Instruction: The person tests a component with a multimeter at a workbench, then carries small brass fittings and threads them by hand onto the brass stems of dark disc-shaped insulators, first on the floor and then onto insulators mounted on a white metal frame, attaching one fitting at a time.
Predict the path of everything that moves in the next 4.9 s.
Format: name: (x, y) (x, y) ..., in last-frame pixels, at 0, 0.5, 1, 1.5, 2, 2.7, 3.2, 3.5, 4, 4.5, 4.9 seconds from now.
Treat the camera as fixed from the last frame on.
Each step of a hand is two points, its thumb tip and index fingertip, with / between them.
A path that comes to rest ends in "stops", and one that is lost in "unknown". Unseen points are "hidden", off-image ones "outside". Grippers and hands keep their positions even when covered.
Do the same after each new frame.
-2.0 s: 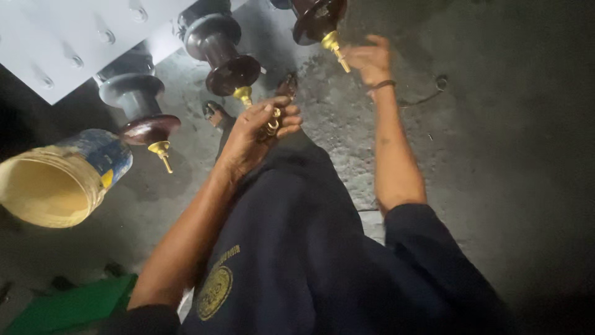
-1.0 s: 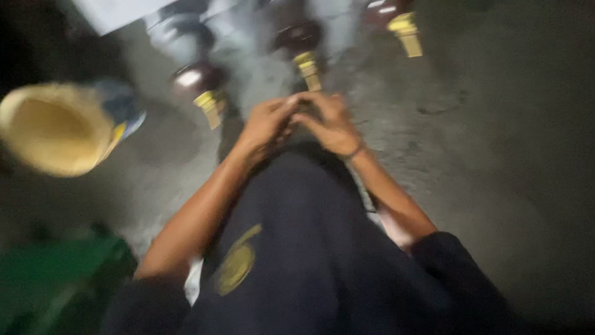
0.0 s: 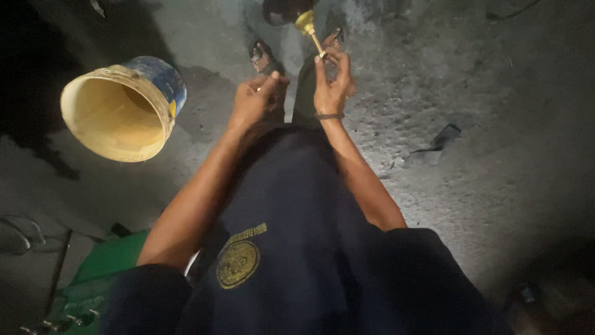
handful of brass nuts: (258, 89) (258, 87) (255, 90) hidden hidden (269, 87) (266, 84) (264, 81) (262, 78) (246, 75) hidden
left hand: (277, 74)/(288, 85) (277, 72)/(288, 84) (275, 72)/(285, 86) (282, 74)/(290, 84) (288, 69)/(297, 82) (290, 70)/(298, 84) (295, 63)/(297, 82) (289, 61)/(297, 74) (282, 65)/(289, 77) (270, 65)/(270, 81) (262, 70)/(266, 83)
right hand: (318, 56)/(327, 49) (331, 39)/(327, 42) (341, 28)/(316, 38) (320, 47)/(334, 41) (321, 51)/(332, 51) (322, 50)/(330, 48) (316, 54)/(330, 48) (309, 51)/(320, 54) (310, 50)/(314, 58) (322, 43)/(331, 43) (316, 48)/(330, 50)

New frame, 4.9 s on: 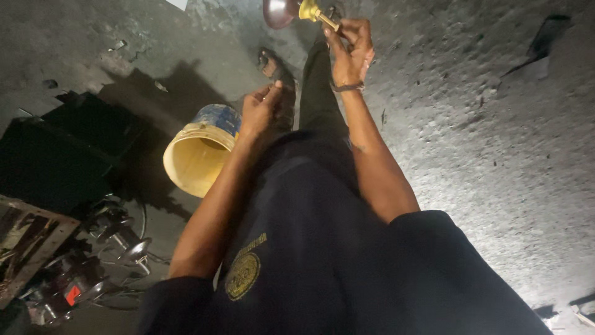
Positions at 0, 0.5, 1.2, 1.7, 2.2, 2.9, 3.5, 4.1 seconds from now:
handful of brass nuts: hidden hidden hidden (281, 91) (293, 77) (307, 73) (310, 71) (292, 89)
brass nut: (336, 28) (335, 27) (332, 19) (328, 11) outside outside stops
brass nut: hidden hidden hidden hidden hidden hidden (326, 64) (342, 27)
left hand: (282, 78)/(292, 88) (281, 81)/(290, 92) (274, 82)/(283, 95) (273, 75)/(294, 70) (285, 56)/(310, 40) (302, 54)/(325, 36) (302, 46)/(327, 36) (296, 52)/(311, 60)
right hand: (326, 26)/(342, 19) (342, 7)/(330, 27) (327, 20)/outside outside outside (327, 55)/(333, 35) (325, 74)/(332, 65) (335, 37)/(347, 23)

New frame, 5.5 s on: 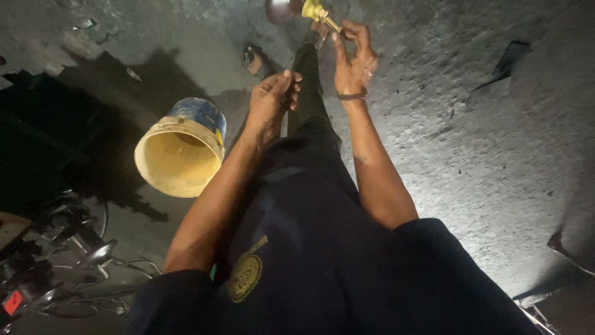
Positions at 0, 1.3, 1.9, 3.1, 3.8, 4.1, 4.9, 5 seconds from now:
handful of brass nuts: hidden hidden hidden (286, 84) (289, 82) (293, 81) (347, 34) (352, 27)
brass nut: (340, 30) (340, 34) (337, 30) (318, 30) (317, 40) (306, 51) (268, 93) (268, 93)
left hand: (290, 66)/(302, 75) (292, 70)/(304, 79) (292, 70)/(302, 79) (277, 66)/(298, 66) (253, 52)/(307, 45) (248, 53)/(311, 41) (294, 14)/outside (309, 7)/outside
right hand: (335, 34)/(345, 24) (333, 35)/(341, 27) (334, 23)/(331, 38) outside (330, 11)/outside (339, 2)/outside (354, 45)/(357, 32) (364, 33)/(369, 19)

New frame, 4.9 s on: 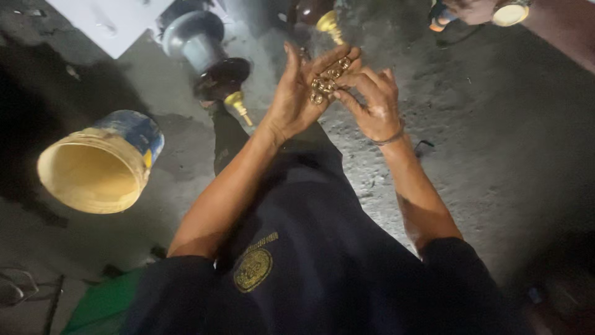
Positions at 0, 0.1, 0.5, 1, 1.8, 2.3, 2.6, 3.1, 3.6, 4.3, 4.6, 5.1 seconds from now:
handful of brass nuts: (327, 81) (333, 77) (330, 82) (309, 91) (324, 77) (330, 75) (332, 79) (339, 75) (340, 78) (353, 65) (369, 55) hidden
brass nut: hidden (348, 80) (358, 75) outside outside outside outside outside outside outside outside (416, 4)
left hand: (284, 47)/(347, 47) (300, 47)/(348, 46) (354, 75)/(355, 77) (316, 63)/(325, 74) (325, 50)/(336, 62) (332, 48)/(343, 60) (335, 49)/(346, 61) (342, 47)/(352, 60) (345, 49)/(354, 61) (361, 32)/(370, 47) (385, 11)/(389, 28) outside/(418, 16)
right hand: (332, 93)/(337, 82) (343, 86)/(350, 75) (354, 87)/(367, 71) outside outside outside outside outside outside outside outside (404, 5)/(407, 3)

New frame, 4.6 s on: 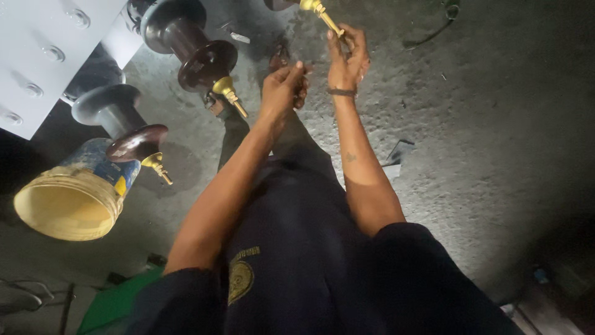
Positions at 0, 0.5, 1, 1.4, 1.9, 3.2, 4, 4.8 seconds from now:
handful of brass nuts: (297, 94) hidden hidden hidden hidden hidden hidden (313, 72)
brass nut: (341, 33) (342, 35) (345, 19) (351, 11) (355, 2) (357, 20) (354, 9) outside
left hand: (304, 53)/(316, 65) (337, 23)/(342, 53) (348, 14)/(348, 36) (353, 6)/(351, 29) outside/(355, 23) (339, 1)/(349, 20) (316, 40)/(326, 56) (297, 44)/(326, 45)
right hand: (327, 24)/(340, 18) (333, 36)/(338, 32) (339, 28)/(347, 9) (344, 14)/(352, 2) (349, 3)/outside outside/(350, 20) outside outside

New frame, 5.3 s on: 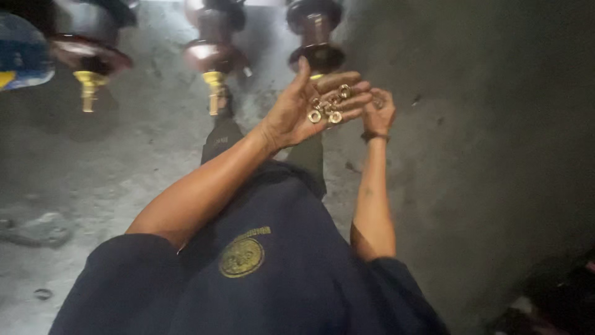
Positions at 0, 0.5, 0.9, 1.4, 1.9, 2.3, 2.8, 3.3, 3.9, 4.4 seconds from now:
handful of brass nuts: (328, 105) (492, 39) outside outside outside outside outside outside outside outside
brass nut: (335, 117) (501, 49) outside outside outside outside outside hidden hidden hidden
left hand: (301, 60)/(358, 75) outside outside outside outside outside outside outside outside outside
right hand: (366, 86)/(375, 82) (493, 63)/(518, 37) outside outside outside outside outside outside outside outside

